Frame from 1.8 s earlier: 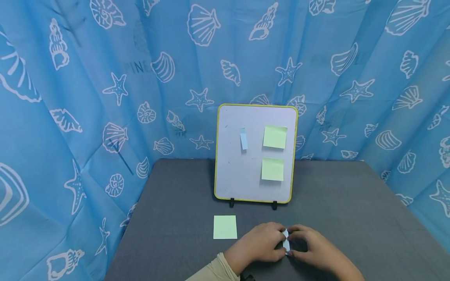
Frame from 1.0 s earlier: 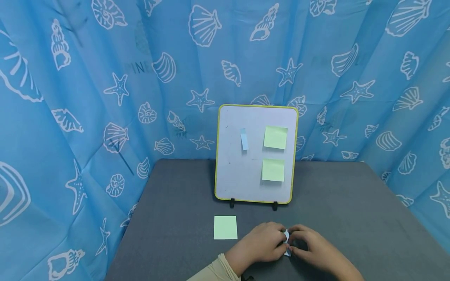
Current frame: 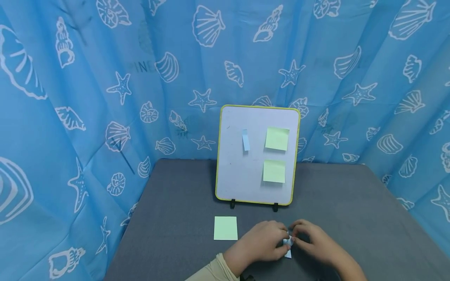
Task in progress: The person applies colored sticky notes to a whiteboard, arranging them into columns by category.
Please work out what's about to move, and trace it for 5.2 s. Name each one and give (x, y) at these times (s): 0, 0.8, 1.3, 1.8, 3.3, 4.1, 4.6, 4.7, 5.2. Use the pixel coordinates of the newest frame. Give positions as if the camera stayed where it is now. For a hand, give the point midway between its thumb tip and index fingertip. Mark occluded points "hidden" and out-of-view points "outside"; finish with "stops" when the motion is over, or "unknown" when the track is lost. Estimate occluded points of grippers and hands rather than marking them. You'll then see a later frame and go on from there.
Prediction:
narrow light blue sticky note: (289, 241) (291, 236) (291, 234) (291, 235) (290, 236) (290, 236) (291, 235) stops
left hand: (295, 245) (297, 254) (299, 255) (298, 255) (291, 257) stops
right hand: (295, 241) (296, 236) (296, 234) (296, 234) (297, 234) (297, 233) (297, 233) (298, 233) (299, 230)

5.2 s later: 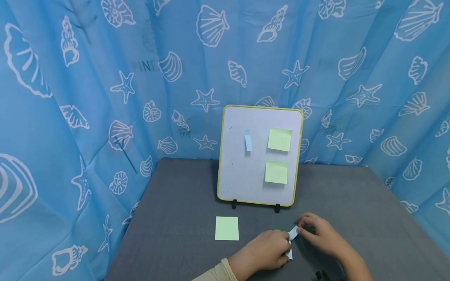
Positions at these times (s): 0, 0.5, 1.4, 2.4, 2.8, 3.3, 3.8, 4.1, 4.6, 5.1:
narrow light blue sticky note: (293, 233) (294, 231) (293, 228) (298, 218) (297, 211) (294, 201) (285, 189) (277, 183) (267, 174) (259, 167)
left hand: (292, 257) (292, 257) (292, 258) (292, 258) (292, 257) (286, 240) (267, 214) (260, 206) (251, 196) (247, 191)
right hand: (301, 231) (303, 229) (303, 225) (308, 215) (308, 208) (306, 201) (299, 190) (291, 185) (280, 176) (270, 170)

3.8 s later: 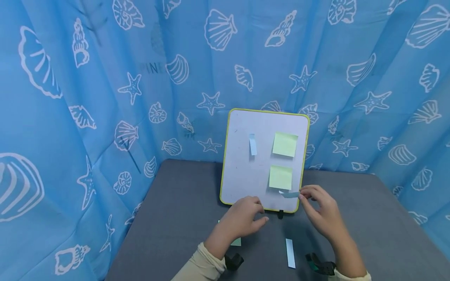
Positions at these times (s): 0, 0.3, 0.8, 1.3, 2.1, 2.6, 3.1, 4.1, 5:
narrow light blue sticky note: (290, 194) (282, 188) (272, 179) (263, 171) (255, 171) (252, 174) (252, 175) (253, 177) (252, 180)
left hand: (271, 219) (264, 211) (255, 201) (250, 196) (246, 183) (246, 181) (251, 182) (253, 184) (253, 185)
right hand: (304, 196) (296, 191) (285, 182) (274, 174) (266, 173) (261, 179) (259, 182) (258, 190) (258, 180)

